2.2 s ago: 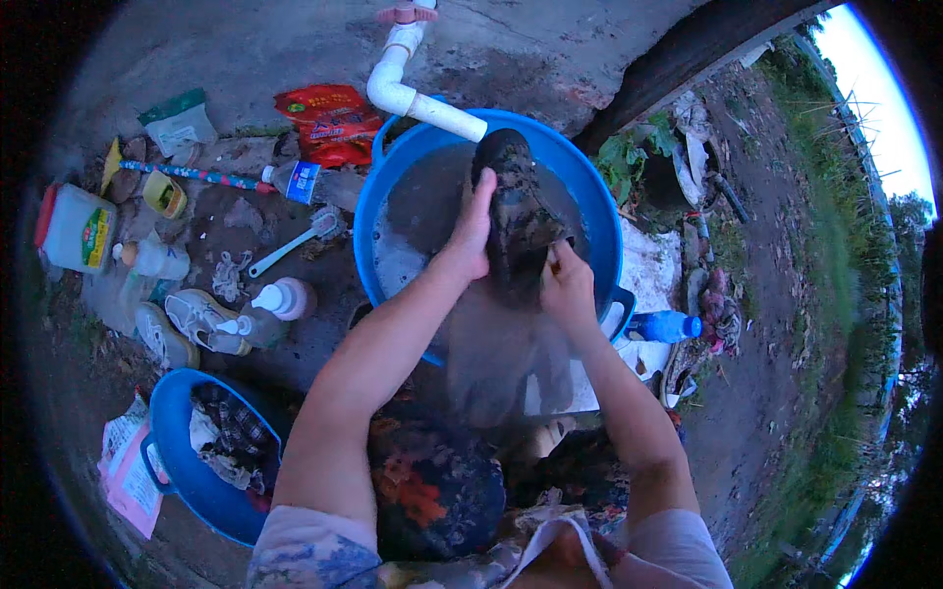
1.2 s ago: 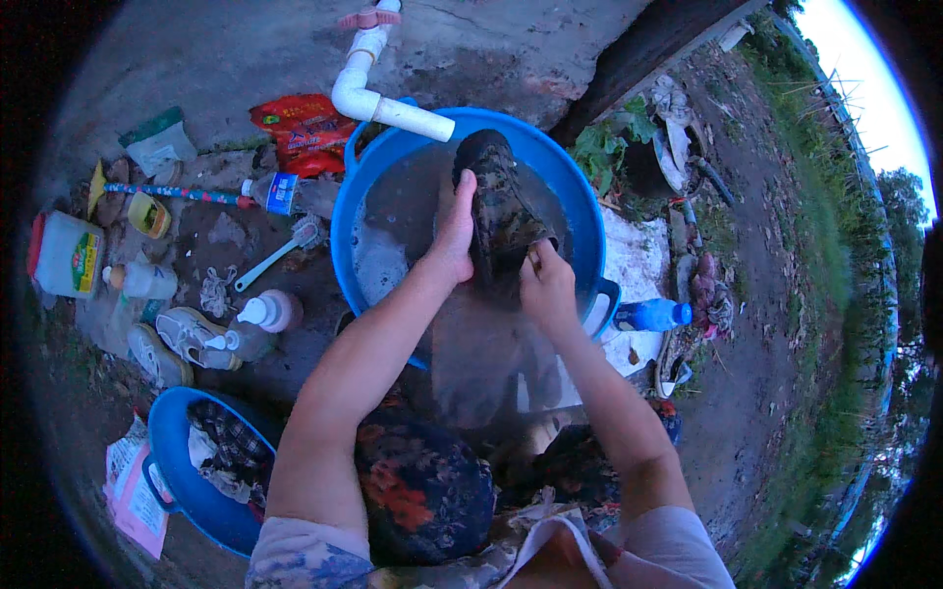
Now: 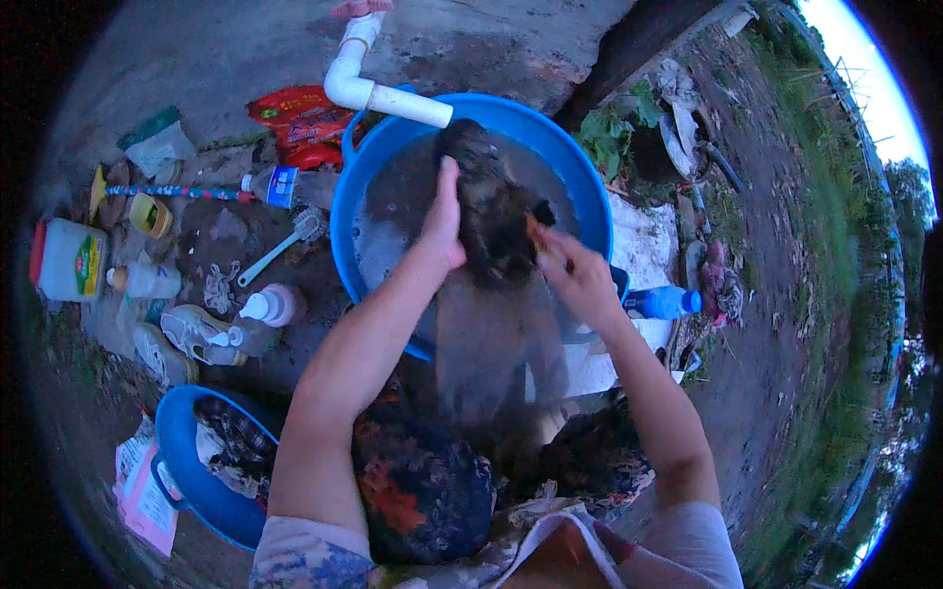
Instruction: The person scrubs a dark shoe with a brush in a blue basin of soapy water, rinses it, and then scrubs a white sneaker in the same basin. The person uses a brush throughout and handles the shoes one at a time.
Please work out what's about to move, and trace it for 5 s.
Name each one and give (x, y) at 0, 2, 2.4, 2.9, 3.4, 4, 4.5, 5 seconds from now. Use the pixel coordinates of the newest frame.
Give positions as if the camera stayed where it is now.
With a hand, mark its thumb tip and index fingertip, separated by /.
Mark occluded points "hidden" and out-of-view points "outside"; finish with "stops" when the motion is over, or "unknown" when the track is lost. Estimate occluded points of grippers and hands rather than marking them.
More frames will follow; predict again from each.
dark camouflage shoe: (491, 203) (464, 227) (422, 226) (410, 242) (477, 225) (473, 229) (478, 214) (519, 173)
wooden scrub brush with blue bristles: (535, 230) (495, 229) (490, 214) (452, 216) (502, 203) (519, 209) (639, 217) (671, 241)
left hand: (449, 157)/(498, 173) (452, 187)/(487, 195) (409, 174)/(425, 190) (404, 199)/(394, 205) (456, 178)/(487, 195) (446, 188)/(480, 205) (512, 190)/(487, 149) (557, 167)/(560, 94)
right hand: (546, 258)/(546, 230) (520, 269)/(519, 230) (515, 254)/(510, 220) (448, 224)/(448, 201) (502, 232)/(505, 207) (525, 238)/(520, 213) (649, 278)/(637, 257) (671, 291)/(664, 266)

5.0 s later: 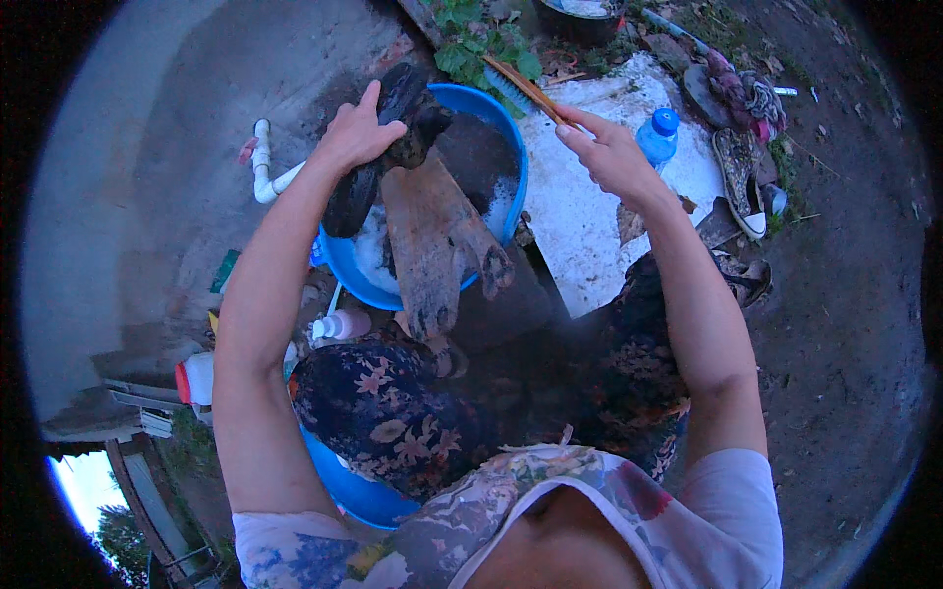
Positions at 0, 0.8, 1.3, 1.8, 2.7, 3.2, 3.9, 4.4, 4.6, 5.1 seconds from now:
dark camouflage shoe: (386, 150) (404, 219) (398, 223) (380, 251) (393, 219) (431, 184) (416, 203) (387, 180) (389, 174) (381, 185)
wooden scrub brush with blue bristles: (523, 90) (425, 105) (405, 107) (428, 182) (412, 140) (419, 169) (404, 180) (430, 170) hidden hidden
left hand: (398, 126)/(371, 83) (385, 190)/(408, 191) (379, 199)/(397, 192) (359, 231)/(340, 233) (380, 190)/(393, 192) (421, 179)/(428, 195) (394, 176)/(394, 171) (409, 191)/(407, 198) (423, 178)/(429, 192) (349, 185)/(397, 157)
right hand: (559, 131)/(560, 113) (443, 170)/(457, 142) (436, 175)/(439, 149) (467, 223)/(478, 200) (455, 173)/(454, 146) (432, 185)/(427, 167) (432, 170)/(417, 163) (443, 177)/(451, 167) (454, 162)/(462, 155) (445, 186)/(430, 176)

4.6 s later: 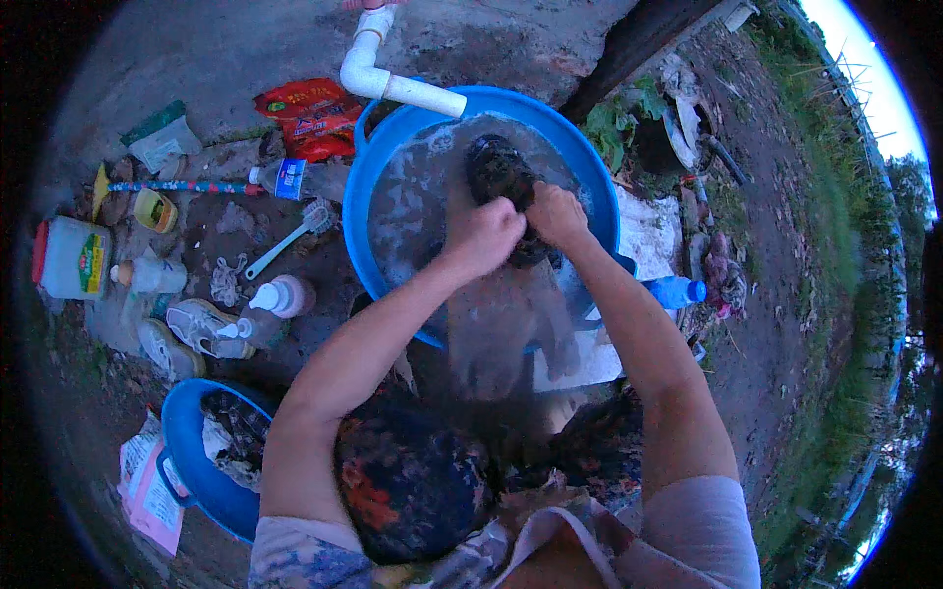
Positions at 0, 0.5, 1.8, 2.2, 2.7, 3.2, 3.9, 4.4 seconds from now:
dark camouflage shoe: (505, 188) (492, 192) (533, 196) (608, 141) (632, 138) (503, 52) (246, 234) (239, 231)
wooden scrub brush with blue bristles: hidden hidden (594, 247) (644, 230) (646, 228) (642, 241) (628, 217) (581, 236)
worn wooden board: (504, 294) (504, 294) (504, 294) (504, 294) (504, 294) (504, 294) (504, 294) (500, 274)
left hand: (528, 217)/(512, 228) (431, 152)/(491, 161) (531, 132)/(514, 129) (629, 173)/(641, 90) (648, 161)/(660, 81) outside (198, 223)/(191, 223) (462, 258)/(446, 253)
right hand: (530, 206)/(537, 203) (537, 237)/(528, 216) (627, 295)/(622, 265) (640, 290)/(658, 255) (643, 282)/(658, 247) (652, 291)/(660, 259) (640, 275)/(647, 243) (599, 300)/(604, 279)

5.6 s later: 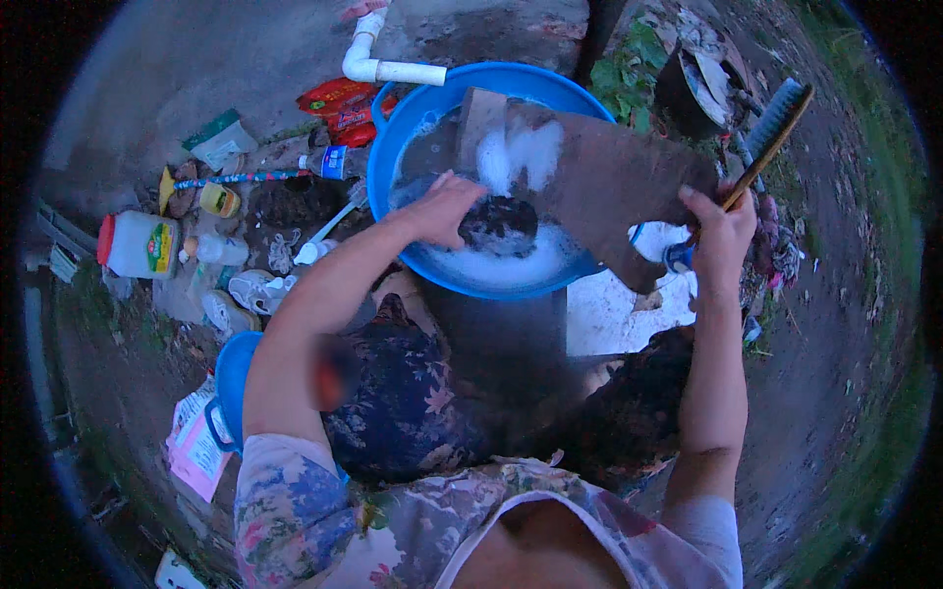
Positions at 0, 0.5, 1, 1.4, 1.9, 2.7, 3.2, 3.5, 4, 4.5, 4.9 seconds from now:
dark camouflage shoe: (498, 225) (469, 154) (471, 117) (503, 72) (472, 154) (468, 160) (465, 159) (474, 148) (492, 155) (483, 159) (493, 158)
wooden scrub brush with blue bristles: (769, 135) (769, 137) (413, 321) (569, 198) (570, 149) (509, 162) (504, 160) (525, 126) (564, 146) (523, 129) (527, 122)
worn wooden board: (597, 180) (615, 192) (512, 239) (510, 257) stops
left hand: (458, 244)/(483, 190) (452, 177)/(435, 124) (465, 143)/(443, 87) (517, 105)/(468, 59) (485, 193)/(485, 185) (466, 179)/(457, 170) (487, 130)/(486, 142) (491, 135)/(503, 140) (490, 149)/(498, 153) (482, 130)/(499, 139) (495, 135)/(509, 139)
right hand: (686, 190)/(713, 185) (673, 201)/(711, 196) (495, 330)/(499, 310) (535, 283)/(558, 265) (564, 188)/(575, 187) (538, 202)/(546, 179) (510, 197)/(516, 167) (529, 165)/(535, 141) (551, 178)/(567, 156) (532, 156)/(540, 136) (536, 155)/(542, 130)

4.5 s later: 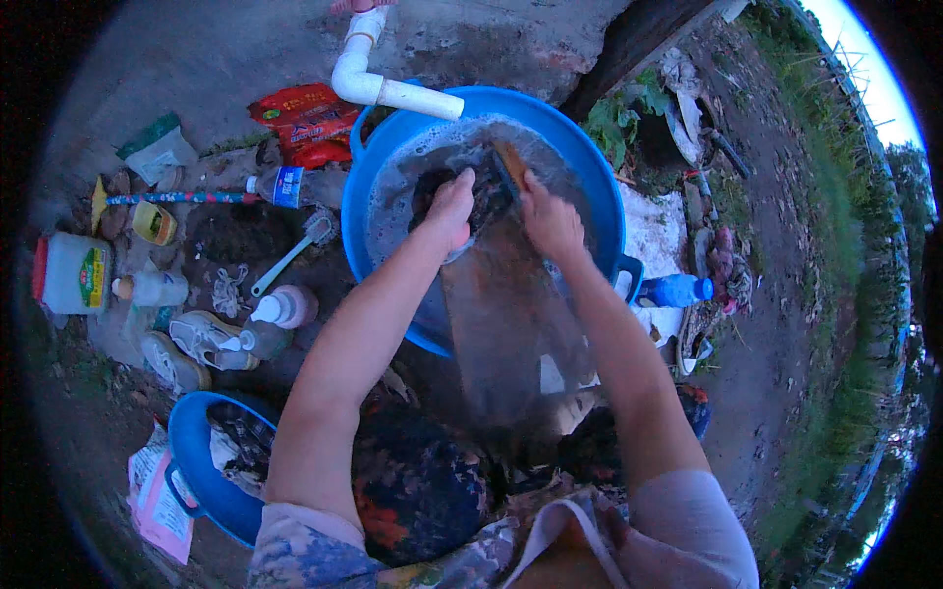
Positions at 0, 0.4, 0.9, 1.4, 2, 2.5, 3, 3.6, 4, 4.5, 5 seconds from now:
dark camouflage shoe: (464, 194) (473, 193) (464, 191) (458, 193) (460, 194) (466, 194) (461, 193) (466, 206) (473, 212) (486, 209) (471, 210)
wooden scrub brush with blue bristles: (513, 165) (516, 157) (504, 153) (470, 192) (479, 165) (561, 185) (515, 149) (456, 190) (469, 195) (554, 151) (536, 160)
left hand: (469, 164)/(481, 172) (481, 170)/(490, 172) (467, 169)/(478, 175) (452, 166)/(458, 179) (442, 165)/(462, 172) (482, 189)/(472, 209) (496, 212)/(489, 212) (490, 236)/(486, 228) (499, 239)/(492, 225) stops
right hand: (521, 197)/(528, 174) (525, 196)/(530, 167) (510, 185)/(516, 158) (481, 232)/(484, 199) (493, 202)/(499, 170) (551, 205)/(561, 187) (512, 199)/(518, 168) (504, 220)/(495, 180) (514, 232)/(502, 189) (553, 189)/(553, 158) (547, 206)/(554, 168)

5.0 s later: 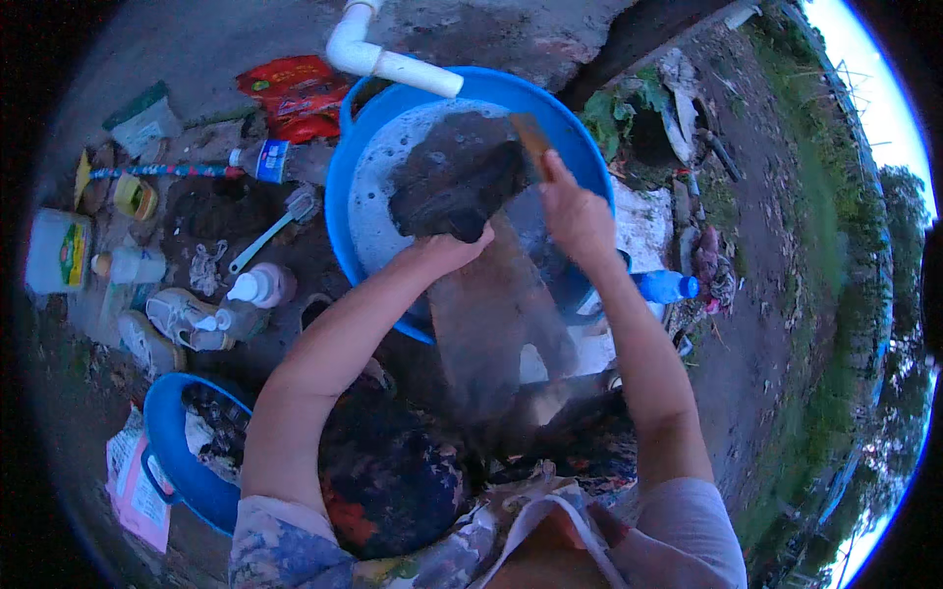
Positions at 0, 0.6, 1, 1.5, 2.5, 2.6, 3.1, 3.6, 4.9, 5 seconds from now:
dark camouflage shoe: (460, 191) (462, 187) (452, 173) (456, 167) (439, 164) (444, 161) (449, 167) (460, 174) (450, 198) (456, 196)
wooden scrub brush with blue bristles: (532, 144) (541, 140) (512, 189) (488, 148) (458, 150) (440, 183) (484, 142) (551, 168) (470, 190) (502, 167)
left hand: (490, 224)/(483, 211) (489, 223)/(481, 213) (451, 148)/(478, 164) (437, 135)/(459, 144) (425, 137)/(449, 141) (416, 138)/(445, 145) (425, 143)/(454, 149) (444, 155)/(466, 159) (501, 234)/(485, 215) (497, 224)/(482, 211)
right hand: (540, 192)/(549, 154) (551, 188)/(559, 155) (518, 230)/(528, 198) (492, 195)/(499, 159) (474, 190)/(483, 158) (457, 215)/(461, 178) (492, 193)/(498, 156) (550, 199)/(559, 179) (498, 242)/(504, 195) (514, 224)/(522, 178)

